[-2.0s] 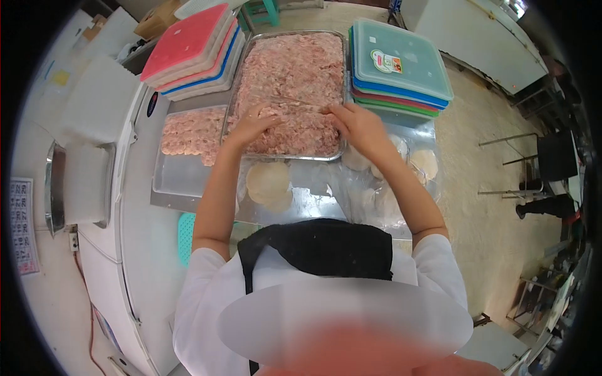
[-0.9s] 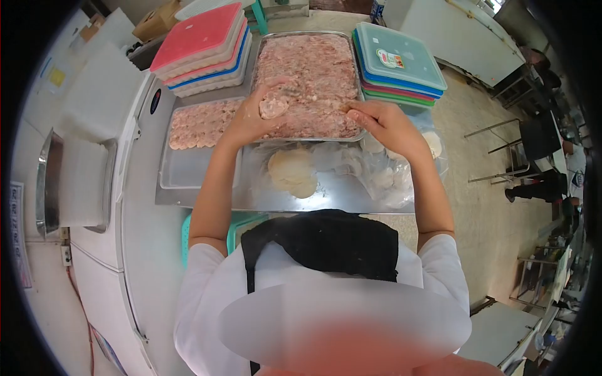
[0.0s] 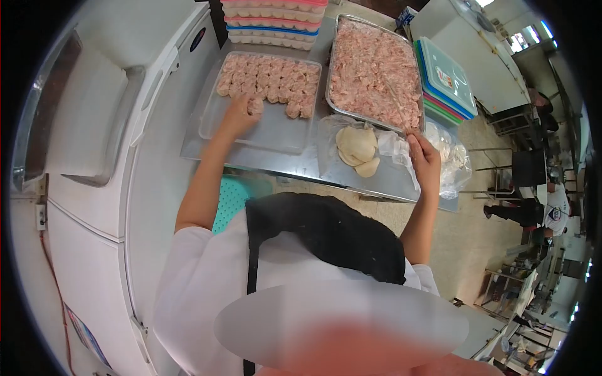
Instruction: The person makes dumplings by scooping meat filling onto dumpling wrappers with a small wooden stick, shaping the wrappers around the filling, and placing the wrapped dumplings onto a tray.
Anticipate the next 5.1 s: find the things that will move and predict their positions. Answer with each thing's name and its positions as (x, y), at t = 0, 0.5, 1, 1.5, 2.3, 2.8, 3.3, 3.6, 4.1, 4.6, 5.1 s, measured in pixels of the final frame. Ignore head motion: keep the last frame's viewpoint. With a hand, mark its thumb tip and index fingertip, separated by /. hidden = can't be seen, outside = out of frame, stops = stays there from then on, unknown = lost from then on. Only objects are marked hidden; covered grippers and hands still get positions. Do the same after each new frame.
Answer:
small wooden stick: (399, 113) (423, 126) (418, 113) (405, 103) (414, 64) (398, 52) (390, 91) (410, 82) (393, 112) (389, 119) (409, 96)
meat-filled dumpling: (255, 106) (283, 106) stops
round dumpling wrapper: hidden hidden hidden hidden (358, 147) (358, 147) (361, 140) (361, 130) (347, 93) (351, 113) (367, 78)
left hand: (258, 114)/(254, 91) (287, 112)/(278, 87) (285, 113)/(279, 90) (268, 108)/(266, 81) (372, 154)/(373, 144) (376, 148)/(375, 136) (370, 135)/(367, 130) (373, 130)/(368, 120) (352, 85)/(350, 84) (360, 111)/(357, 105) (363, 62)/(374, 66)
right hand: (411, 139)/(408, 132) (429, 150)/(426, 145) (427, 133)/(422, 131) (415, 126)/(412, 125) (422, 77)/(420, 74) (407, 65)/(404, 64) (402, 97)/(399, 95) (419, 91)/(420, 91) (404, 119)/(404, 123) (400, 125)/(402, 126) (421, 110)/(415, 108)

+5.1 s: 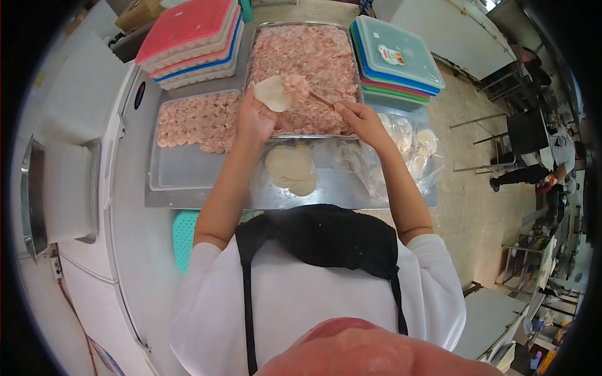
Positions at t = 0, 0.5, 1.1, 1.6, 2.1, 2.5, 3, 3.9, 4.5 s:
small wooden stick: (320, 98) (318, 108) (343, 91) (343, 110) (357, 113) (331, 131) (285, 151) (269, 158) (312, 144)
round dumpling wrapper: (272, 93) (289, 99) (309, 95) (311, 110) (316, 117) (303, 123) (265, 139) (175, 151) (201, 144)
left hand: (247, 85)/(269, 80) (256, 86)/(284, 79) (325, 101)/(307, 66) (318, 119)/(305, 98) (333, 128)/(324, 103) (321, 134)/(312, 116) (279, 156)/(275, 128) (180, 162)/(172, 150) (206, 149)/(195, 135)
right hand: (337, 110)/(334, 108) (346, 125)/(343, 119) (372, 107)/(364, 108) (369, 119)/(366, 112) (383, 129)/(376, 122) (361, 141)/(358, 131) (323, 163)/(321, 153) (280, 177)/(280, 168) (323, 175)/(320, 173)

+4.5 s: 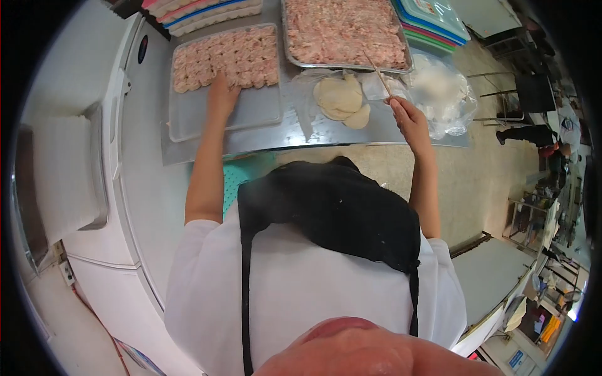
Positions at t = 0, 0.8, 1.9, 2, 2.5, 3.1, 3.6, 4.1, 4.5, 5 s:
small wooden stick: (378, 71) (383, 22) (377, 64) (372, 63) (357, 49) (367, 49) (409, 44) (403, 60) (402, 55) (408, 63)
round dumpling wrapper: hidden (352, 93) (355, 93) (354, 88) (330, 65) (345, 34) (373, 27) (384, 58) (368, 52) (377, 57)
left hand: (240, 86)/(225, 71) (345, 98)/(342, 83) (349, 90)/(348, 85) (348, 84)/(350, 79) (315, 47)/(331, 49) (314, 13)/(340, 15) (385, 40)/(372, 20) (389, 70)/(385, 50) (380, 64)/(351, 43) (386, 67)/(372, 44)
right hand: (393, 102)/(386, 102) (402, 36)/(400, 35) (392, 69)/(394, 69) (387, 67)/(389, 68) (371, 56)/(366, 52) (395, 67)/(390, 58) (427, 56)/(416, 56) (421, 66)/(411, 60) (423, 62)/(418, 56) (437, 72)/(432, 64)

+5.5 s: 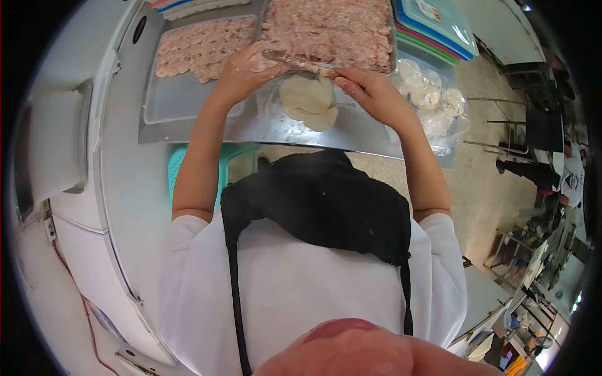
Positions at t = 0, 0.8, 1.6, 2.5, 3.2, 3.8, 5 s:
small wooden stick: (299, 61) (326, 72) (396, 41) (382, 69) (365, 50) (360, 52) (334, 50)
round dumpling wrapper: (267, 58) (190, 74) stops
round dumpling wrapper: hidden hidden (306, 92) (317, 88) (302, 91) (302, 51) (297, 36)
left hand: (280, 76)/(272, 52) (197, 71)/(182, 55) (342, 99)/(347, 91) (319, 102)/(317, 92) (300, 88)/(303, 83) (307, 59)/(309, 51) (267, 16)/(299, 13)
right hand: (340, 83)/(334, 72) (340, 98)/(336, 96) (410, 44)/(411, 44) (396, 70)/(394, 78) (375, 52)/(366, 63) (368, 53)/(353, 63) (360, 73)/(360, 67)

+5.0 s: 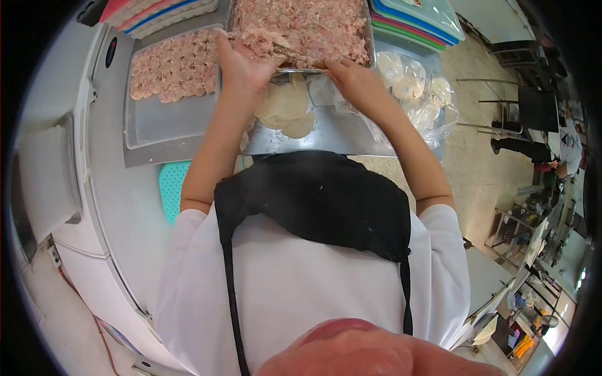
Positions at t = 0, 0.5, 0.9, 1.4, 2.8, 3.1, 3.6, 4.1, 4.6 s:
small wooden stick: (301, 55) (340, 32) (331, 60) (345, 47) (215, 82) (255, 79) (279, 65) (353, 56) (326, 55)
round dumpling wrapper: (261, 45) (290, 37) (312, 62) (289, 53) (175, 88) (139, 113) (156, 95) (145, 93) (145, 93)
left hand: (224, 31)/(260, 20) (292, 36)/(288, 17) (317, 69)/(316, 41) (300, 60)/(285, 40) (188, 94)/(185, 73) (148, 118)/(140, 103) (164, 97)/(147, 80) (261, 107)/(263, 93) (305, 97)/(300, 86)
right hand: (332, 77)/(332, 69) (370, 55)/(360, 54) (369, 72)/(358, 67) (375, 56)/(371, 50) (252, 95)/(257, 81) (272, 97)/(271, 91) (298, 88)/(297, 92) (362, 58)/(375, 58) (351, 55)/(352, 56)

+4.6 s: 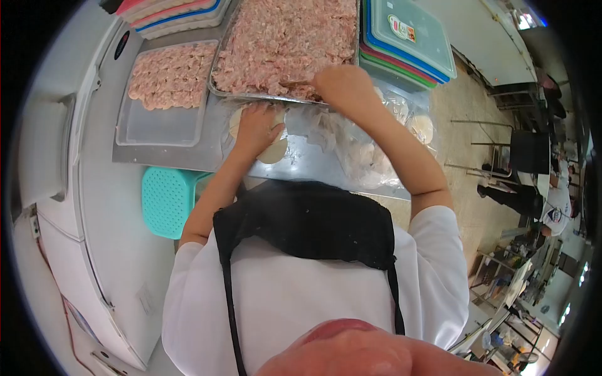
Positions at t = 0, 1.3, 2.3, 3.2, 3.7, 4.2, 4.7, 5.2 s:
small wooden stick: (301, 85) (294, 92) (303, 92) (284, 49) (278, 58) (299, 71) (319, 60) (319, 59)
round dumpling wrapper: (254, 125) (254, 125) (261, 119) (269, 60) (261, 62) (263, 64) (275, 57) (275, 66)
left hand: (281, 124)/(277, 112) (214, 127)/(217, 116) (247, 106)/(252, 106) (232, 35)/(259, 34) (222, 34)/(255, 34) (230, 38)/(263, 40) (291, 62)/(282, 23) (290, 76)/(283, 57)
right hand: (325, 86)/(327, 88) (311, 96)/(315, 100) (310, 94)/(320, 98) (292, 65)/(287, 69) (303, 84)/(304, 76) (332, 92)/(329, 82) (350, 79)/(345, 79) (355, 80)/(352, 71)

